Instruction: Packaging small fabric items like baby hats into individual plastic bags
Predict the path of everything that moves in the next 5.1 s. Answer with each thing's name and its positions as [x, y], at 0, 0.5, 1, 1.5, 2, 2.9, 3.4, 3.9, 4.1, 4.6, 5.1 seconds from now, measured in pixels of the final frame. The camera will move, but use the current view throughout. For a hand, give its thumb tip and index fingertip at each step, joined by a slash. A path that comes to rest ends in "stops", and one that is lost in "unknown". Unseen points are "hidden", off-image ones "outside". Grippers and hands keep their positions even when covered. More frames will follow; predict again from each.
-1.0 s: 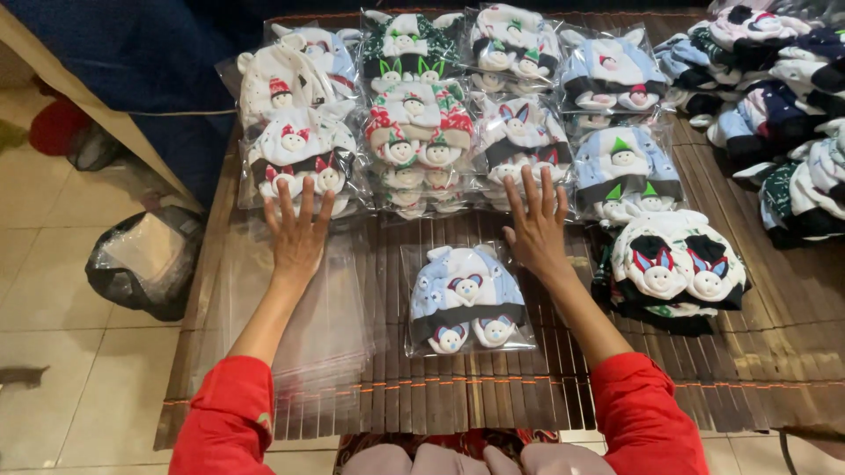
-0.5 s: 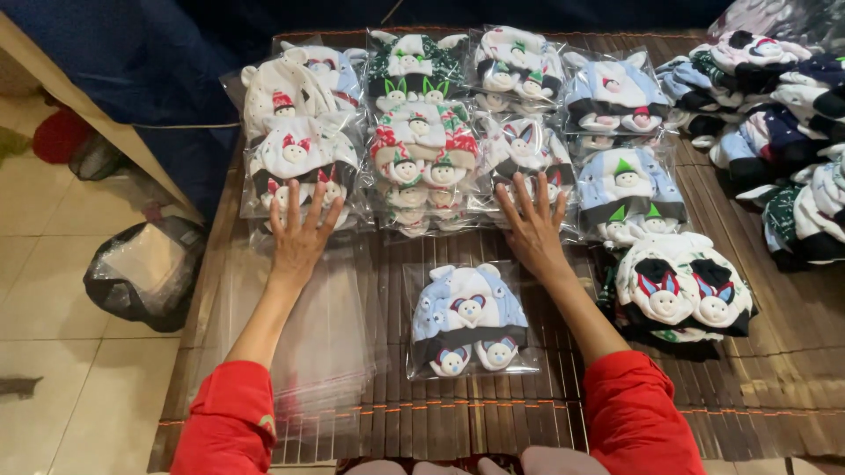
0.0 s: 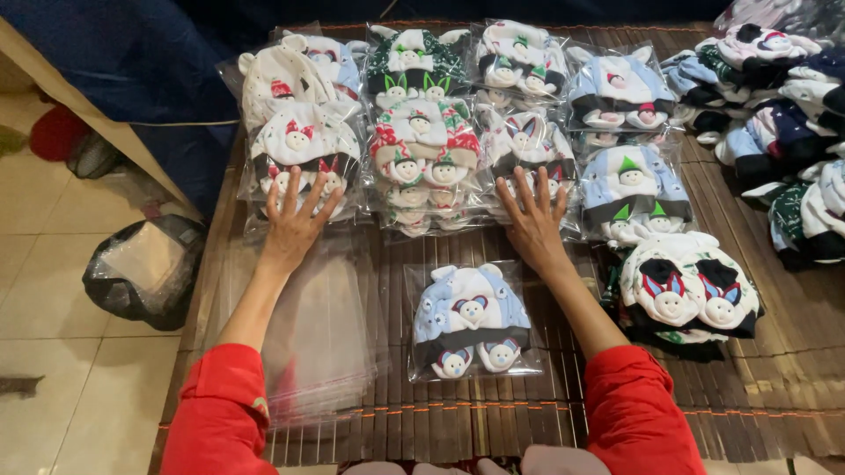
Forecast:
stack of bagged white hats with red bows: [304, 165] [302, 154] [299, 154] [299, 154] [299, 154] [299, 154] [302, 154] [305, 145] [304, 144] [301, 143] [296, 144]
stack of bagged red-green patterned hats: [424, 164] [424, 164] [424, 164] [417, 155] [421, 141] [422, 135] [421, 138] [422, 132] [420, 131] stops
stack of bagged white bunny hats with dark brims: [527, 162] [525, 155] [523, 154] [521, 152] [522, 146] stops
left hand: [322, 205]/[345, 188] [319, 192]/[343, 177] [337, 232]/[350, 203] [405, 209]/[442, 195] [403, 198]/[440, 185] [381, 245]/[392, 197] [299, 213]/[300, 172] [299, 205]/[303, 159] [297, 203]/[303, 159] [297, 204]/[299, 157] [394, 204]/[423, 186]
right hand: [509, 222]/[498, 180] [510, 215]/[495, 172] [495, 225]/[493, 181] [511, 229]/[507, 170] [513, 208]/[498, 164] [497, 218]/[505, 162] [442, 204]/[415, 167] [442, 198]/[414, 165] [442, 195]/[412, 161] [438, 194]/[411, 158] [524, 202]/[513, 158]

